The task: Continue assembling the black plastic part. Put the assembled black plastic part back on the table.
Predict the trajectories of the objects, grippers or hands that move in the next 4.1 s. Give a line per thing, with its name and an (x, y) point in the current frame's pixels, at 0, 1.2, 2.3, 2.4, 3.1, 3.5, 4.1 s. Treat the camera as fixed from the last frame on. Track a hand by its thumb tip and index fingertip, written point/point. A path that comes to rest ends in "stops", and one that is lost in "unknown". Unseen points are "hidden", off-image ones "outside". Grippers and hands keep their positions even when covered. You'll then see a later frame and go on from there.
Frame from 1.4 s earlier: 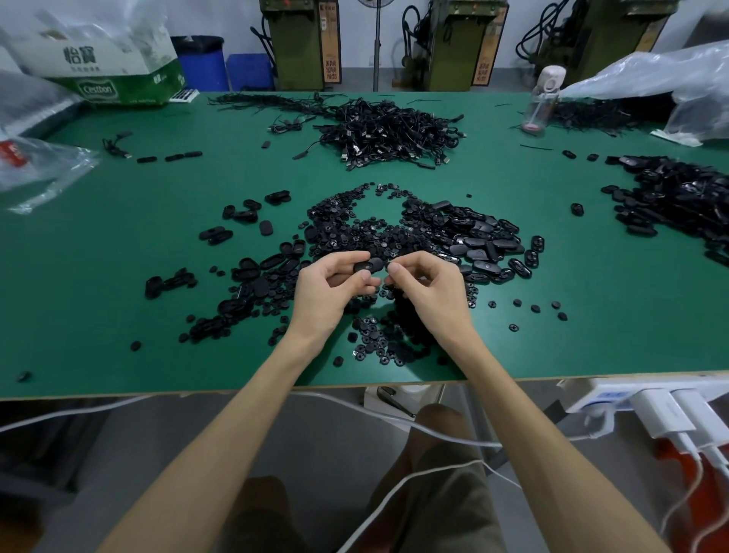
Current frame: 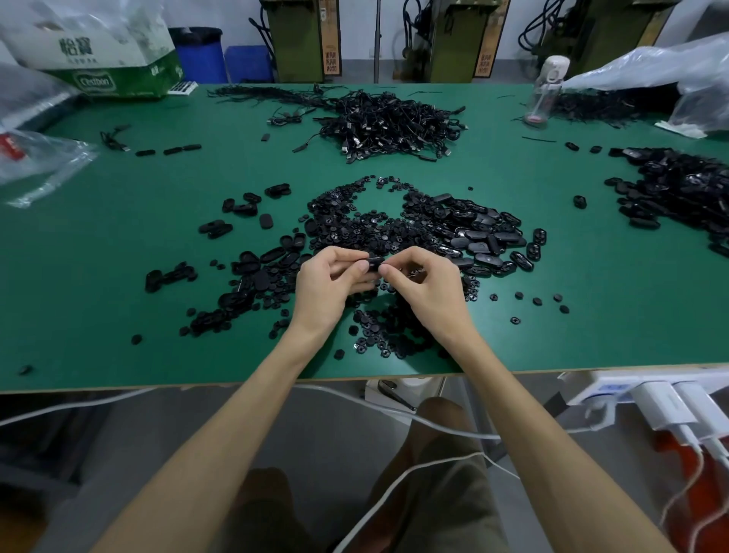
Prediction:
left hand: (363, 266)/(363, 259) (372, 275)/(376, 262) (374, 277)/(375, 266) (374, 277)/(374, 266) (371, 281)/(372, 271) (371, 274)/(373, 266) (360, 266)/(374, 258)
right hand: (384, 267)/(385, 270) (384, 269)/(399, 259) (387, 271)/(389, 270) (388, 271)/(390, 270) (381, 276)/(388, 275) (386, 271)/(387, 266) (458, 250)/(487, 223)

